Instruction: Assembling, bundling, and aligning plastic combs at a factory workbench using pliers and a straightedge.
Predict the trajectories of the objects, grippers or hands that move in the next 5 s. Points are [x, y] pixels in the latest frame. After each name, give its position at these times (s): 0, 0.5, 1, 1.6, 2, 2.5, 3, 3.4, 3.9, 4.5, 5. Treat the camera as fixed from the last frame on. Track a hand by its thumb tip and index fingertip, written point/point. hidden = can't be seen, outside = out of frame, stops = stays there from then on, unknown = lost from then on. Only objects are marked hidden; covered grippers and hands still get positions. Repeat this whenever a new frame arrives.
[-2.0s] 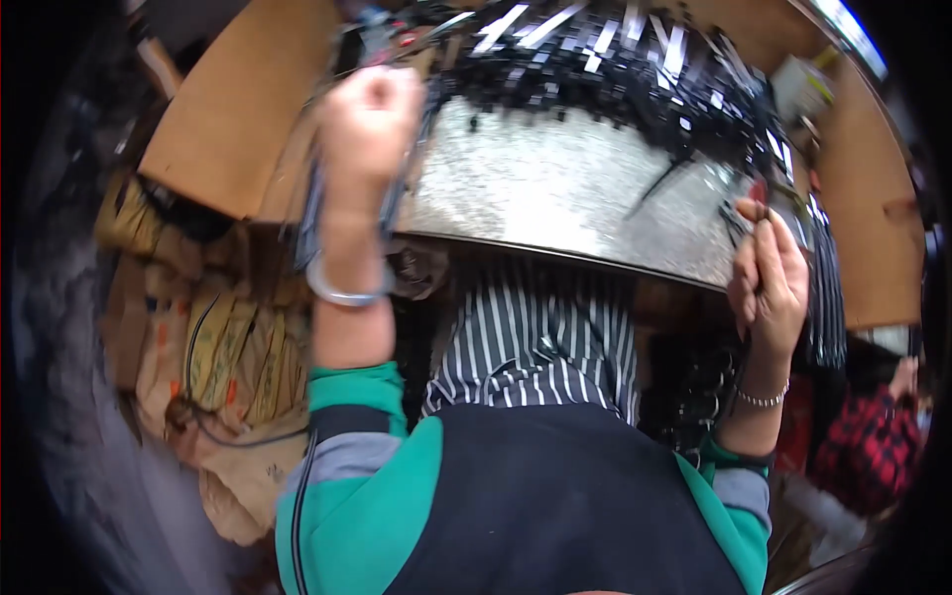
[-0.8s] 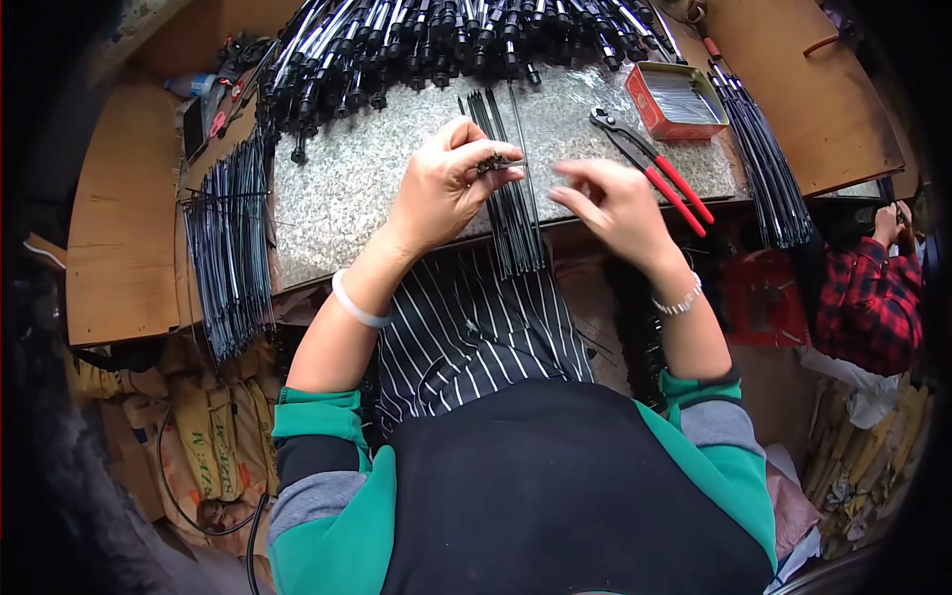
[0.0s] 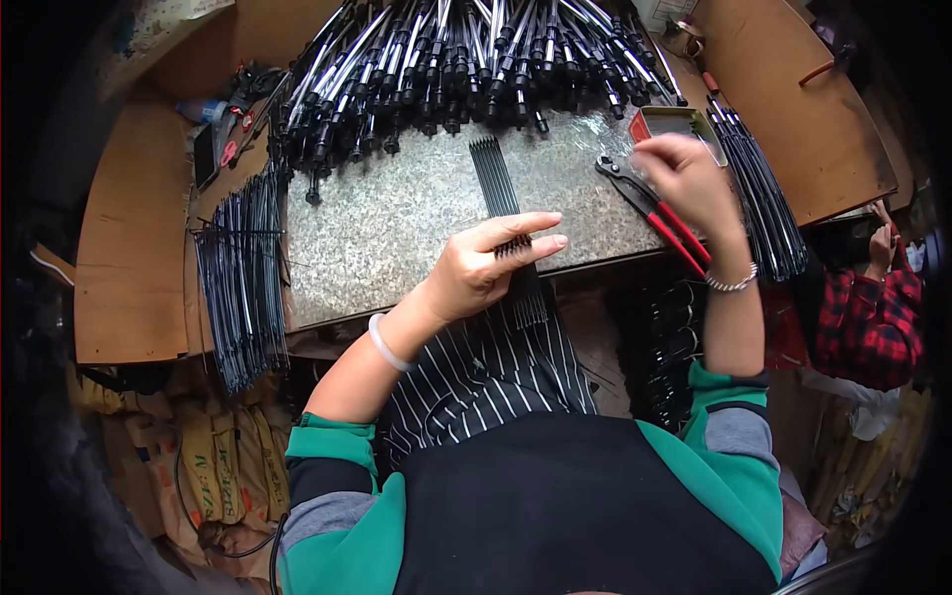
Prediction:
bundle of black umbrella ribs: [509, 235] [517, 232] [516, 236] [516, 238] [515, 238] [515, 239] [515, 241] [514, 242] [517, 217] [519, 262] [513, 264]
thin silver wire: hidden hidden [560, 237] [552, 241] [545, 245] [531, 251] [522, 257] [517, 258] [513, 299] [570, 346] [564, 348]
left hand: [516, 254]/[561, 243] [539, 249]/[575, 241] [531, 253]/[571, 249] [537, 255]/[567, 250] [536, 254]/[566, 250] [532, 254]/[560, 251] [540, 262]/[555, 252] [541, 262]/[552, 250] [529, 276]/[543, 235] [487, 394]/[560, 261] [497, 343]/[552, 268]
right hand: [636, 169]/[634, 154] [687, 129]/[689, 127] [584, 252]/[579, 239] [576, 253]/[570, 240] [576, 253]/[567, 242] [556, 264]/[545, 242] [557, 257]/[540, 245] [555, 262]/[535, 245] [544, 289]/[543, 276] [685, 135]/[688, 131] [627, 229]/[626, 224]

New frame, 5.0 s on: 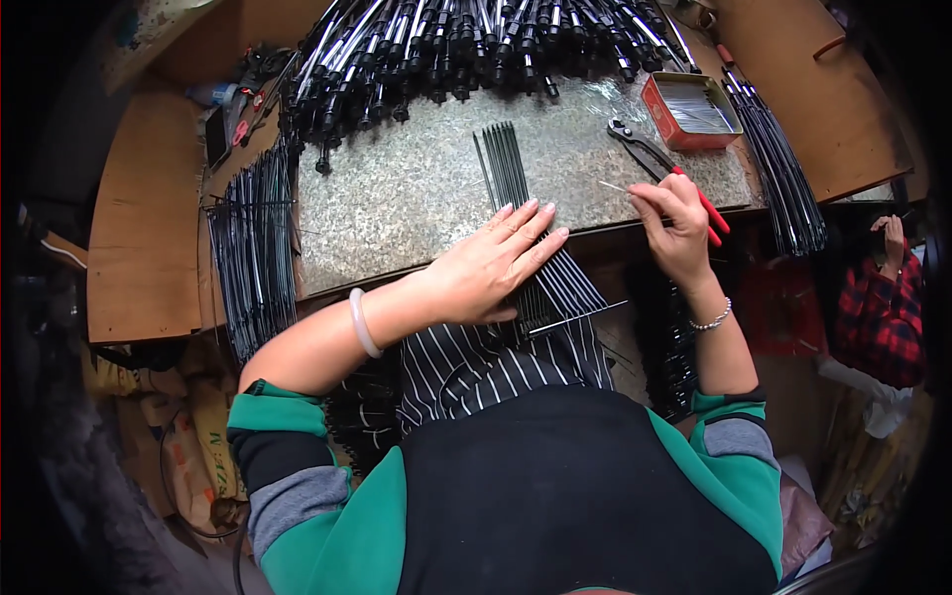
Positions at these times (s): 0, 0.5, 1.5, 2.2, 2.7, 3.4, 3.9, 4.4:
bundle of black umbrella ribs: [524, 231] [486, 323] [460, 314] [463, 322] [465, 326] [466, 327] [467, 329] [455, 333]
thin silver wire: [577, 317] [455, 445] [388, 424] [383, 427] [387, 430] [392, 433] [394, 436] [367, 430]
thin silver wire: [619, 189] [555, 219] [547, 219] [537, 222] [534, 222] [530, 222] [529, 222] [548, 238]
left hand: [509, 312]/[563, 234] [515, 390]/[521, 314] [469, 380]/[478, 320] [468, 387]/[479, 336] [471, 388]/[483, 339] [471, 387]/[485, 343] [472, 389]/[488, 346] [468, 411]/[486, 334]
right hand: [640, 194]/[639, 189] [584, 231]/[578, 219] [572, 235]/[566, 223] [566, 243]/[558, 227] [570, 241]/[559, 225] [568, 243]/[551, 225] [559, 243]/[549, 221] [567, 268]/[555, 211]

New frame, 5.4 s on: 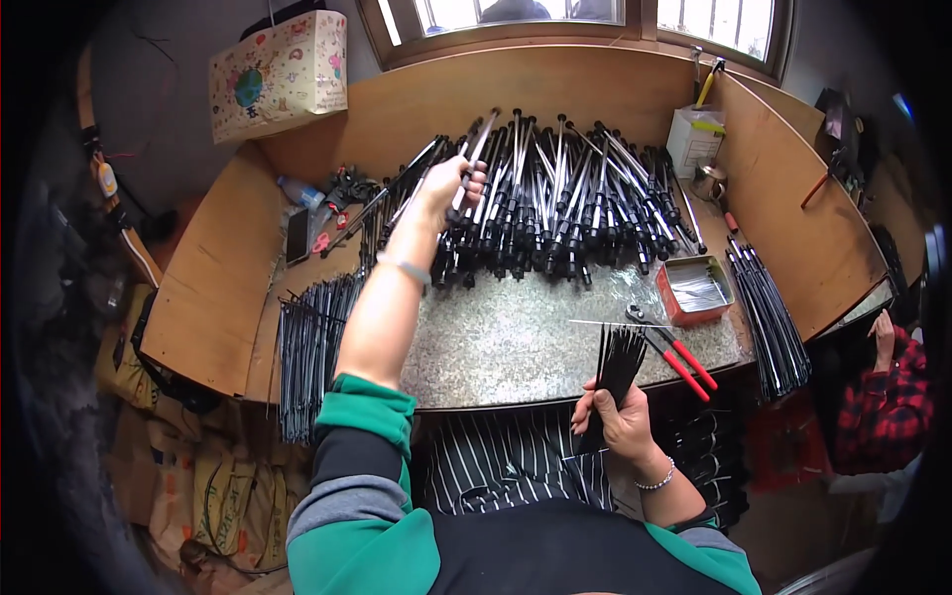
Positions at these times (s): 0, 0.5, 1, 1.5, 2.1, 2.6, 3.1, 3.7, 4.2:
bundle of black umbrella ribs: [613, 384] [613, 395] [599, 408] [571, 393] [544, 378] [545, 385] [544, 376] [549, 379] [539, 381]
thin silver wire: [586, 454] [582, 467] hidden hidden hidden hidden [533, 448] hidden hidden
thin silver wire: [616, 323] [620, 333] [607, 348] [588, 338] [544, 313] [555, 335] [566, 319] [569, 328] [558, 330]
umbrella shaft with black end caps: [473, 164] [478, 301] [452, 360] [495, 404] [508, 392] [525, 391] [537, 381] [540, 383] [531, 380]
left hand: [472, 167]/[480, 165] [450, 157]/[458, 110] [405, 235]/[438, 179] [478, 342]/[492, 293] [487, 343]/[497, 301] [507, 346]/[528, 317] [501, 325]/[511, 295] [532, 348]/[534, 319] [530, 341]/[535, 315]
right hand: [599, 392]/[585, 386] [599, 404]/[584, 402] [588, 425]/[567, 414] [547, 419]/[535, 411] [530, 396]/[517, 394] [544, 389]/[529, 375] [535, 383]/[540, 360] [559, 378]/[546, 352] [541, 383]/[556, 366]

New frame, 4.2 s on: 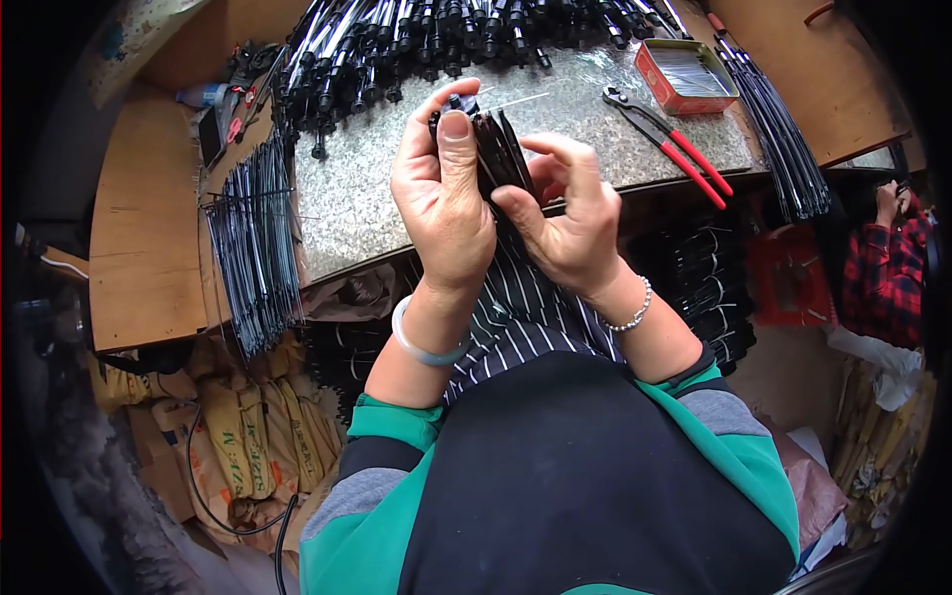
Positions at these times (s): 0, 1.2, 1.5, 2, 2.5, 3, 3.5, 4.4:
bundle of black umbrella ribs: [497, 181] [507, 210] [508, 207] [466, 225] [433, 233] [412, 195] [414, 194] [432, 230]
thin silver wire: [509, 104] [512, 122] [509, 142] [504, 186] [469, 219] [442, 170] [440, 165] [459, 213]
umbrella shaft with black end caps: [483, 181] [503, 202] [504, 201] [463, 213] [430, 223] [411, 184] [412, 184] [432, 218]
red-handled pliers: [669, 141] [669, 141] [669, 141] [669, 141] [669, 141] [603, 173] [555, 201] [563, 273]
left hand: [465, 120]/[469, 88] [428, 133]/[482, 92] [419, 131]/[489, 86] [523, 191]/[508, 154] [493, 193]/[489, 160] [452, 158]/[459, 143] [449, 161]/[460, 151] [481, 189]/[490, 174]
right hand: [501, 186]/[519, 159] [521, 183]/[517, 176] [522, 174]/[510, 178] [513, 267]/[535, 165] [639, 163]/[652, 171] [645, 215]/[643, 175] [610, 275]/[594, 200] [627, 356]/[591, 311]

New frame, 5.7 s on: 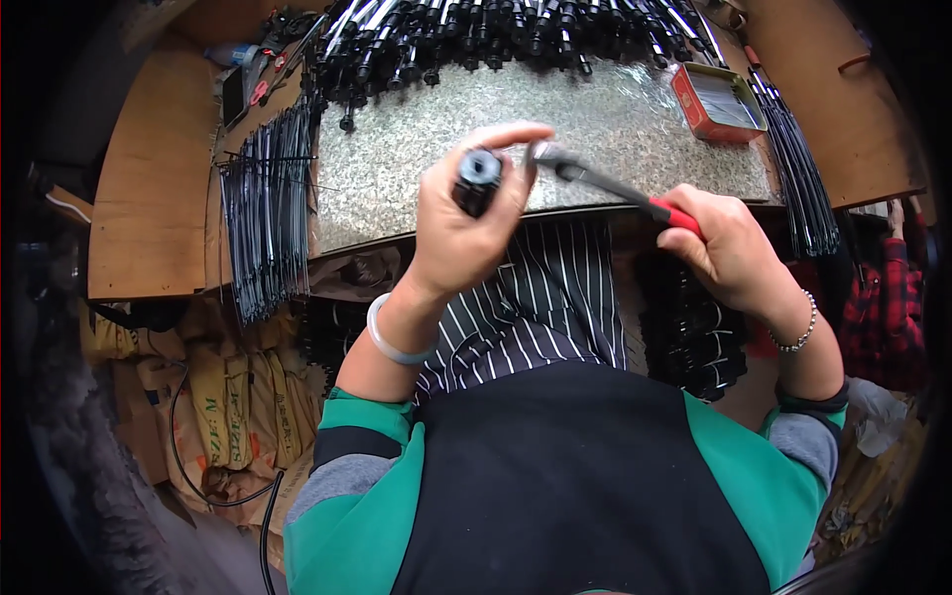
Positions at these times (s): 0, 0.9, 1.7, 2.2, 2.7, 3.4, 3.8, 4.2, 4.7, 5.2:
bundle of black umbrella ribs: [473, 193] [514, 72] [584, 88] [568, 88] [561, 83] [561, 100] [548, 108] [551, 114] [542, 109] [582, 109]
thin silver wire: hidden hidden outside outside [600, 5] [616, 77] [568, 58] [566, 66] [562, 41] [632, 10]
umbrella shaft with black end caps: [476, 181] [475, 9] outside outside outside [523, 20] [507, 18] [508, 26] [513, 8] [593, 12]
red-handled pliers: [617, 187] [694, 166] stops
left hand: [520, 165]/[526, 124] [507, 90]/[472, 30] [599, 10]/outside outside [568, 22]/outside [557, 55]/outside [557, 61]/outside [548, 65]/[472, 8] [575, 49]/outside unknown
right hand: [658, 237]/[674, 214] [492, 121]/[472, 65] [613, 63]/outside [580, 74]/[594, 39] [563, 91]/[594, 69] [574, 131]/[582, 82] [556, 136]/[567, 81] [552, 136]/[559, 78] [543, 119]/[568, 52] [593, 100]/[587, 47]

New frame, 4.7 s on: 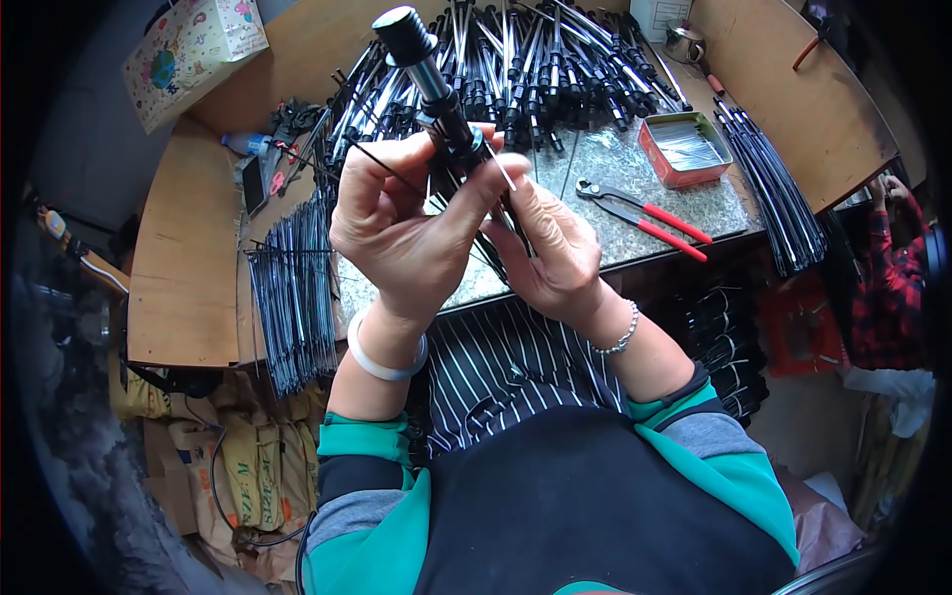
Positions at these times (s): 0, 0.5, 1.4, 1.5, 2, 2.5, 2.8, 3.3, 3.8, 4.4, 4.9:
bundle of black umbrella ribs: [488, 220] [526, 207] [528, 224] [527, 224] [527, 223] [529, 218] [528, 217] [527, 211] [502, 192] [492, 193] [483, 270]
thin silver wire: [495, 161] [553, 108] [554, 148] [548, 139] [549, 130] [551, 125] [551, 125] [546, 115] [534, 118] [524, 133] [490, 234]
umbrella shaft with black end caps: [454, 141] [522, 120] [512, 137] [508, 133] [509, 133] [510, 133] [506, 131] [506, 123] [494, 129] [483, 142] [440, 221]
left hand: [500, 171]/[443, 139] [410, 239]/[183, 172] [507, 178]/[513, 97] [509, 184]/[516, 105] [526, 188]/[518, 109] [535, 176]/[523, 106] [530, 174]/[518, 101] [517, 147]/[504, 70] [544, 163]/[503, 80] [525, 162]/[508, 94] [501, 244]/[467, 182]
right hand: [501, 218]/[503, 166] [534, 197]/[522, 153] [537, 202]/[501, 186] [548, 190]/[507, 172] [530, 225]/[519, 190] [524, 222]/[529, 190] [513, 222]/[525, 195] [526, 206]/[541, 178] [513, 212]/[525, 186] [513, 215]/[525, 193] [524, 319]/[513, 278]

